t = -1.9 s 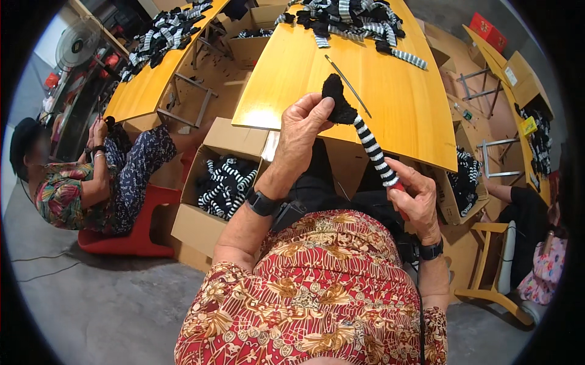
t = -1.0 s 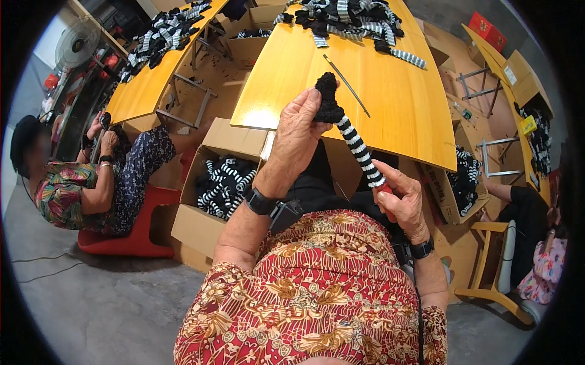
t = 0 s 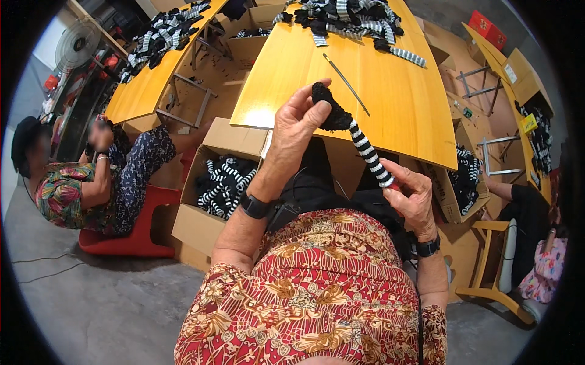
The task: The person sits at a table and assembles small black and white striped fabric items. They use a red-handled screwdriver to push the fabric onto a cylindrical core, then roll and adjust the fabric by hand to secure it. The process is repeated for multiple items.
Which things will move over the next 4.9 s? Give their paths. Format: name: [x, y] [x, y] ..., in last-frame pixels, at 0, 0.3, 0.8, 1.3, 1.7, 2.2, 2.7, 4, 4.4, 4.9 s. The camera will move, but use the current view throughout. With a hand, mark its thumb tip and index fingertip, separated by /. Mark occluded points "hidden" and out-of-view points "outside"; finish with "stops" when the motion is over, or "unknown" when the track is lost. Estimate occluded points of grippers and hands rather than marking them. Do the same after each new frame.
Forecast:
black and white striped fabric leg with black foot: [353, 128] [347, 134] [356, 133] [361, 130] [348, 129] [354, 120] [350, 123] [336, 133] [351, 128] [353, 128]
red-handled screwdriver: [392, 186] [393, 191] [393, 195] [385, 188] [382, 189] [382, 188] [373, 188] [383, 196] [387, 195] [390, 191]
left hand: [328, 101]/[334, 92] [312, 98]/[318, 97] [326, 108]/[333, 105] [344, 119]/[346, 117] [317, 97]/[320, 92] [311, 83]/[325, 77] [322, 95]/[329, 97] [320, 111]/[320, 105] [335, 114]/[339, 111] [340, 122]/[341, 119]
right hand: [389, 193]/[383, 163] [392, 198]/[382, 168] [391, 200]/[386, 170] [383, 190]/[383, 161] [379, 190]/[377, 161] [383, 186]/[381, 156] [375, 187]/[374, 158] [387, 206]/[380, 172] [391, 202]/[385, 171] [395, 199]/[383, 169]

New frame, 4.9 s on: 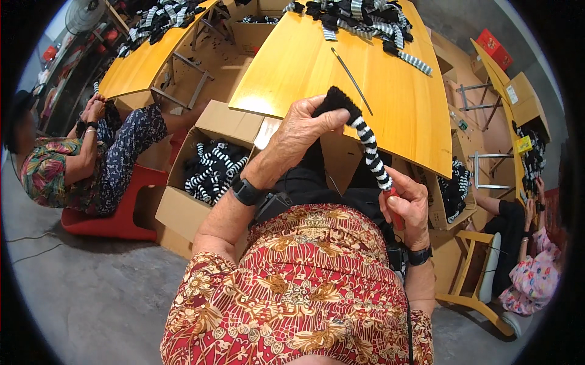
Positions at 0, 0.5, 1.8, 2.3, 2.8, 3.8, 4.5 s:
black and white striped fabric leg with black foot: [359, 124] [359, 123] [350, 115] [355, 109] [278, 98] [334, 130] [348, 136]
red-handled screwdriver: [389, 192] [389, 189] [373, 180] [379, 172] [397, 145] [344, 93] [344, 93]
left hand: [348, 116]/[349, 113] [347, 115]/[349, 107] [331, 94]/[340, 90] [332, 90]/[342, 89] [267, 77]/[266, 68] [329, 103]/[334, 104] [341, 112]/[343, 111]
right hand: [392, 199]/[383, 169] [393, 196]/[383, 164] [377, 190]/[379, 161] [379, 179]/[382, 148] [399, 156]/[399, 140] [359, 105]/[354, 107] [364, 103]/[361, 108]

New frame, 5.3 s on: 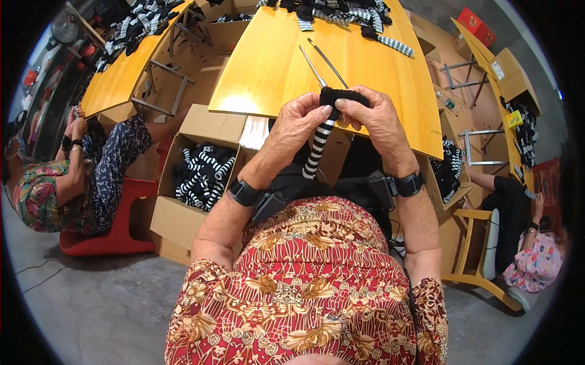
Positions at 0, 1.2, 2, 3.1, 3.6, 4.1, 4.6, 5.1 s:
black and white striped fabric leg with black foot: [328, 120] [218, 129] hidden hidden hidden hidden hidden hidden
grey and white striped fabric leg with black foot: [388, 41] [388, 41] [388, 41] [377, 104] [385, 118] [379, 121] [385, 124] [377, 126]
left hand: [330, 107]/[336, 103] [210, 151]/[210, 146] [175, 206]/[171, 205] [358, 123]/[359, 111] [370, 118]/[370, 108] [365, 123]/[364, 119] [368, 132]/[367, 126] [368, 132]/[364, 129]
right hand: [344, 100]/[343, 100] [465, 101]/[460, 102] [411, 52]/[411, 47] [384, 122]/[383, 121] [390, 128]/[379, 115] [379, 132]/[375, 125] [384, 133]/[381, 131] [376, 140]/[374, 138]

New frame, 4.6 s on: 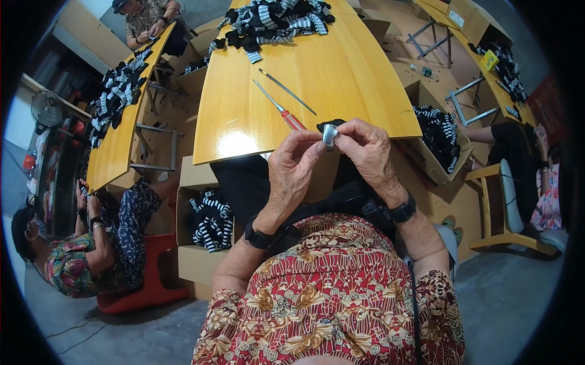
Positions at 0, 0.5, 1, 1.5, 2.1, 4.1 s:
grey and white striped fabric leg with black foot: [329, 133] [320, 139] [315, 131] [313, 123] [310, 117] [335, 67]
left hand: [321, 145]/[319, 139] [320, 145]/[318, 143] [314, 135]/[314, 140] [313, 133]/[315, 135] [305, 120]/[306, 113] [323, 72]/[321, 66]
right hand: [338, 139]/[335, 138] [330, 149]/[328, 148] [320, 141]/[326, 140] [323, 134]/[324, 134] [322, 118]/[324, 117] [358, 63]/[354, 61]

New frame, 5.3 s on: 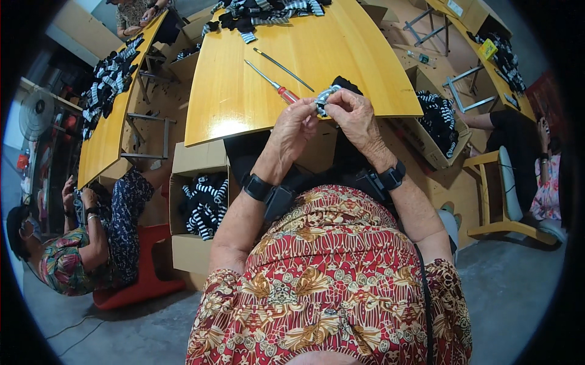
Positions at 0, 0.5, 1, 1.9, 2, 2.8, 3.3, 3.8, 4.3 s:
grey and white striped fabric leg with black foot: [329, 94] [319, 83] [324, 84] [331, 105] [329, 102] [338, 102] [341, 100] [345, 103] [333, 99]
left hand: [312, 102]/[316, 103] [321, 98]/[317, 100] [313, 94]/[309, 93] [307, 87]/[309, 89] [318, 85]/[321, 86] [328, 104]/[328, 104] [326, 104]/[324, 103] [338, 103]/[338, 105] [323, 92]/[328, 94]
right hand: [330, 105]/[331, 107] [330, 101]/[331, 102] [328, 100]/[330, 102] [344, 85]/[341, 84] [340, 85]/[338, 82] [337, 108]/[339, 107] [343, 103]/[344, 104] [350, 101]/[351, 104] [340, 93]/[341, 96]

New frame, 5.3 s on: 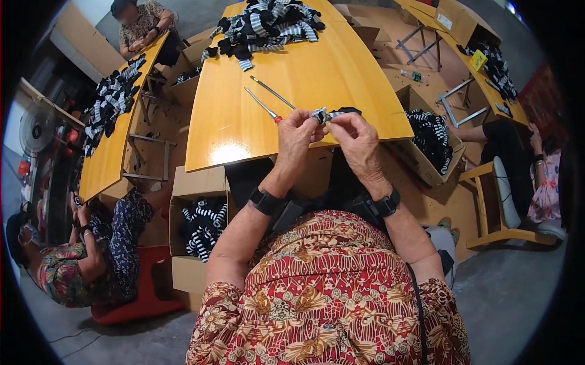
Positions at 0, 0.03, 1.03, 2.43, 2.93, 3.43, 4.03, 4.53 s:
grey and white striped fabric leg with black foot: [326, 115] [327, 115] [334, 117] [327, 113] [336, 122] [332, 125] [326, 124] [330, 126]
left hand: [318, 120]/[320, 120] [317, 120]/[320, 119] [326, 123]/[324, 121] [332, 133]/[330, 123] [326, 128]/[331, 130] [323, 126]/[329, 126] [317, 122]/[317, 124] [323, 124]/[326, 124]

